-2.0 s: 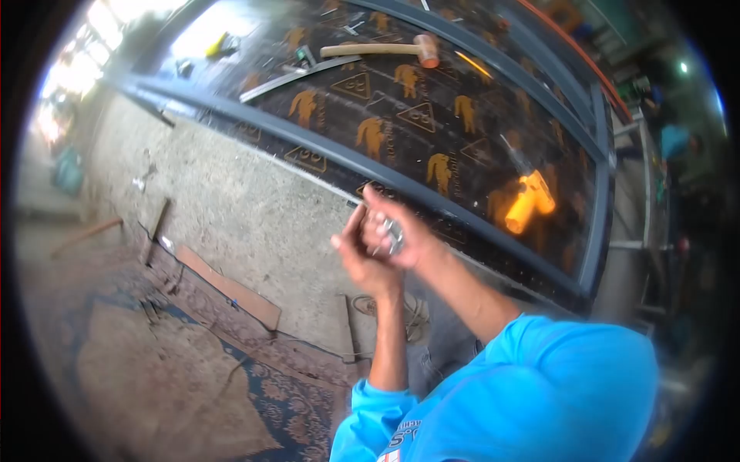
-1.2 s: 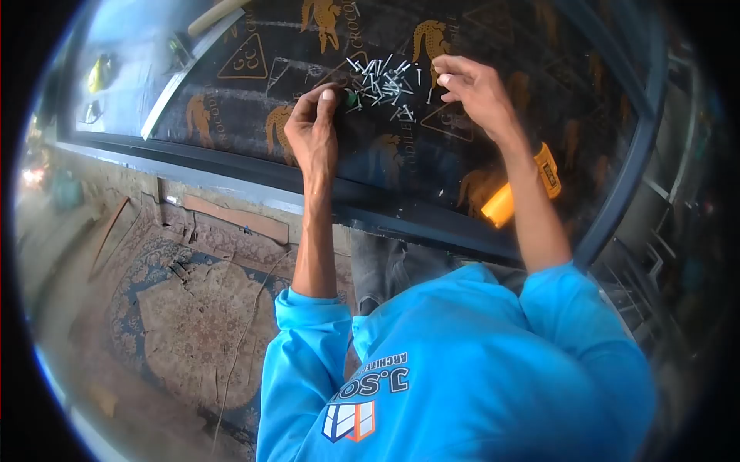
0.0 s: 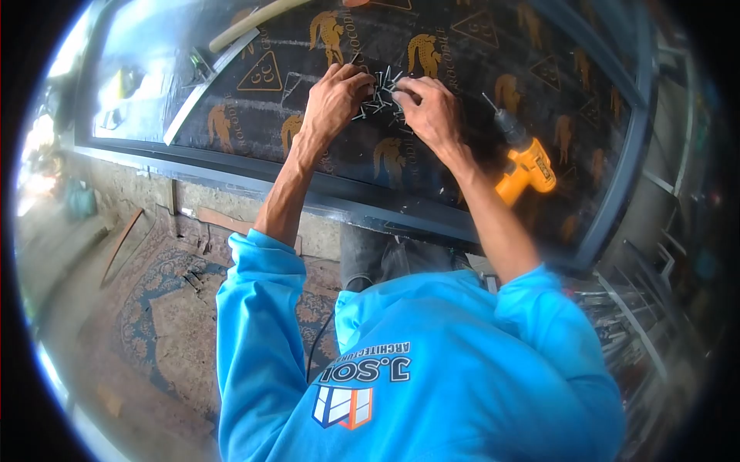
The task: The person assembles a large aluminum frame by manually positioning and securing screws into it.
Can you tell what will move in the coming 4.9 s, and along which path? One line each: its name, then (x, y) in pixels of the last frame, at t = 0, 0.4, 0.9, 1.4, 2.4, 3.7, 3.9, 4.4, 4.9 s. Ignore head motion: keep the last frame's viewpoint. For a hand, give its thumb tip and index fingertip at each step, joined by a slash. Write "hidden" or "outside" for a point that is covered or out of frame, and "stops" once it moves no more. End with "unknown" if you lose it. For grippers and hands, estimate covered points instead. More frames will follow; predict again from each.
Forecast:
left hand: (367, 91)/(372, 80) (351, 77)/(355, 67) (333, 53)/(339, 50) (333, 75)/(334, 68) (357, 92)/(359, 86) (358, 88)/(342, 81) (329, 59)/(323, 61) (333, 79)/(333, 73) (322, 99)/(331, 101)
right hand: (399, 96)/(401, 86) (411, 100)/(403, 84) (385, 102)/(387, 100) (398, 114)/(398, 111) (372, 101)/(379, 89) (446, 132)/(445, 134) (454, 131)/(444, 135) (375, 127)/(382, 117) (423, 135)/(419, 130)

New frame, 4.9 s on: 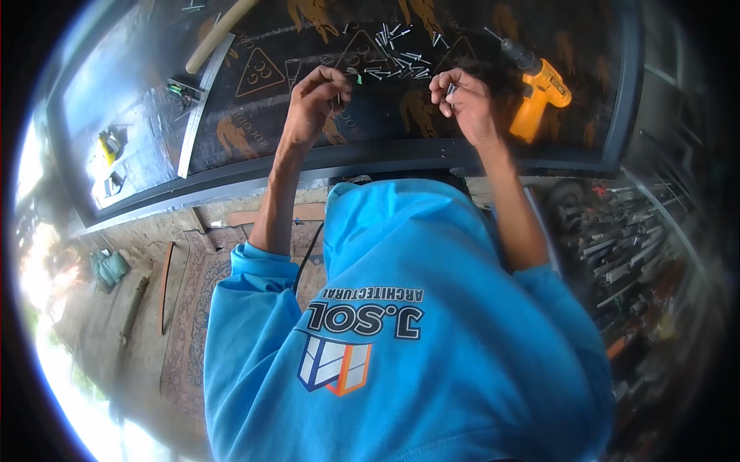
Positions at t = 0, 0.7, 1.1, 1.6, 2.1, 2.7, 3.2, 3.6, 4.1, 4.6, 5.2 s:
small green plastic scrap: (358, 80) (343, 71) stops
left hand: (337, 78)/(346, 76) (351, 74)/(343, 67) (369, 106)/(365, 101) (397, 98)/(395, 86) (372, 85)/(364, 78) (408, 70)/(408, 66) (405, 81)/(406, 73) (398, 69)/(395, 57) (405, 60)/(414, 51) (409, 50)/(407, 38) (384, 115)/(392, 105)
right hand: (449, 85)/(442, 81) (436, 94)/(436, 95) (454, 97)/(450, 93) (452, 102)/(444, 105) (401, 95)/(407, 84) (424, 76)/(431, 69) (466, 83)/(460, 78) (439, 63)/(439, 59) (423, 58)/(421, 48) (441, 55)/(443, 45) (465, 74)/(473, 68)

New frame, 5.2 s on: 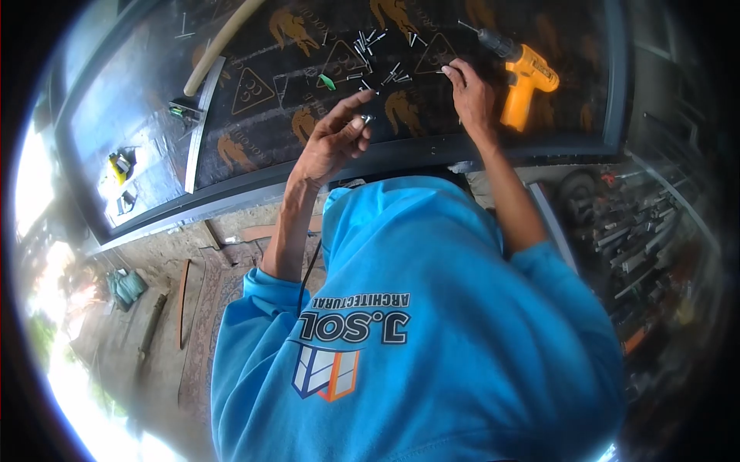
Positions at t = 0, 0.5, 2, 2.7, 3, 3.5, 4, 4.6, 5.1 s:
handful of gray screws: (364, 119) hidden hidden (363, 99) (343, 104) (315, 111) (347, 79) (359, 71) (338, 75)
left hand: (362, 117)/(370, 107) (371, 89)/(389, 92) (329, 81)/(348, 86) (366, 70)/(379, 76) (366, 76)/(382, 83) (323, 105)/(322, 97) (318, 60)/(357, 57) (294, 52)/(372, 48) (280, 65)/(344, 54)
right hand: (444, 70)/(453, 63) (387, 112)/(388, 104) (370, 59)/(369, 54) (373, 87)/(370, 74) (378, 88)/(380, 79) (414, 63)/(420, 60) (416, 52)/(404, 44) (428, 46)/(416, 45) (390, 63)/(407, 32)

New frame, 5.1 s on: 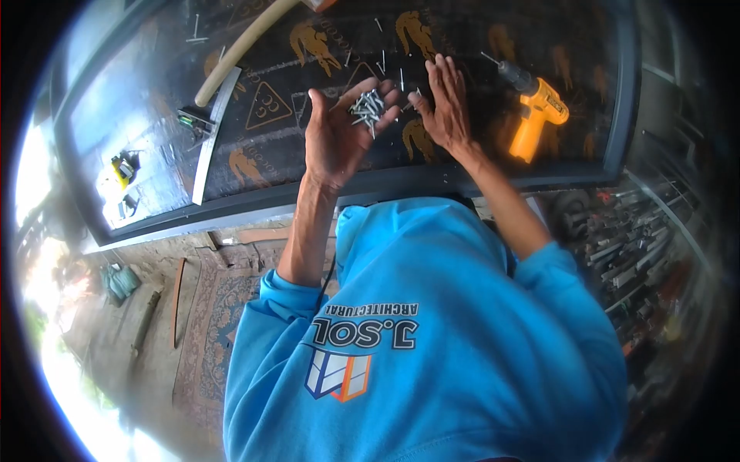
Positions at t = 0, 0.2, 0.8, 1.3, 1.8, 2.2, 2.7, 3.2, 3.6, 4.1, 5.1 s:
bunch of silver screws: (393, 79) (393, 79) (393, 79) (393, 79) (393, 79) (393, 79) (393, 79) (393, 79) (393, 79) (390, 93) (386, 94)
handful of gray screws: (368, 109) (313, 133) (228, 94) hidden hidden hidden (206, 13) (206, 13) (206, 13) (206, 13) hidden
left hand: (308, 91)/(373, 84) (287, 116)/(319, 109) (240, 83)/(242, 76) (202, 5)/(207, 1) (218, 0)/outside (216, 7)/outside (374, 125)/(379, 80) (361, 107)/(360, 83) (367, 108)/(364, 78) (359, 105)/(363, 50) (318, 246)/(309, 241)
right hand: (414, 93)/(433, 61) (390, 106)/(419, 59) (392, 52)/(400, 24) (392, 68)/(382, 50) (439, 86)/(438, 74) (433, 73)/(428, 57) (439, 103)/(443, 68) (409, 119)/(420, 101) (412, 118)/(425, 93) (414, 86)/(409, 59) (381, 241)/(375, 238)

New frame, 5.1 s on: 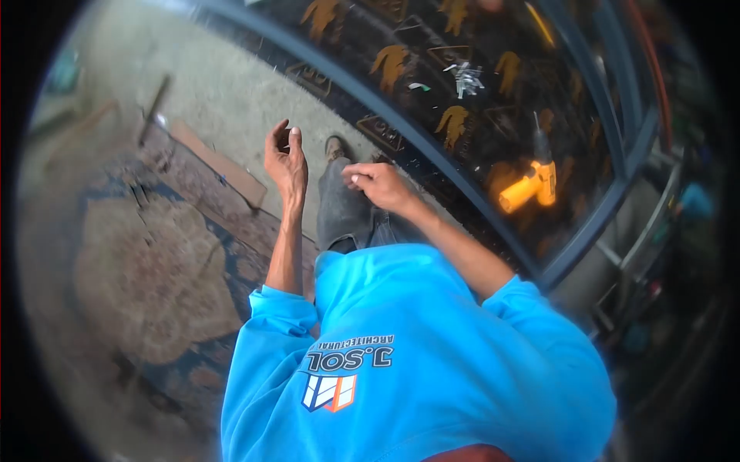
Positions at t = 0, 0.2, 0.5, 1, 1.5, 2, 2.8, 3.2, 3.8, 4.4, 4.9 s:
left hand: (296, 128)/(286, 122) (314, 188)/(309, 186) (356, 210)/(353, 208) (346, 193)/(345, 193) (341, 187)/(340, 188) (343, 184)/(342, 185) (344, 182)/(341, 185) (344, 180)/(343, 182) (344, 178)/(343, 181) (345, 182)/(343, 182) (340, 184)/(339, 184)
right hand: (353, 177)/(346, 174) (367, 178)/(369, 174) (406, 139)/(411, 144) (427, 95)/(433, 102) (418, 98)/(433, 106) (418, 97)/(433, 105) (420, 97)/(435, 100) (422, 96)/(435, 100) (423, 98)/(423, 101) (423, 96)/(432, 106) (446, 98)/(447, 98)

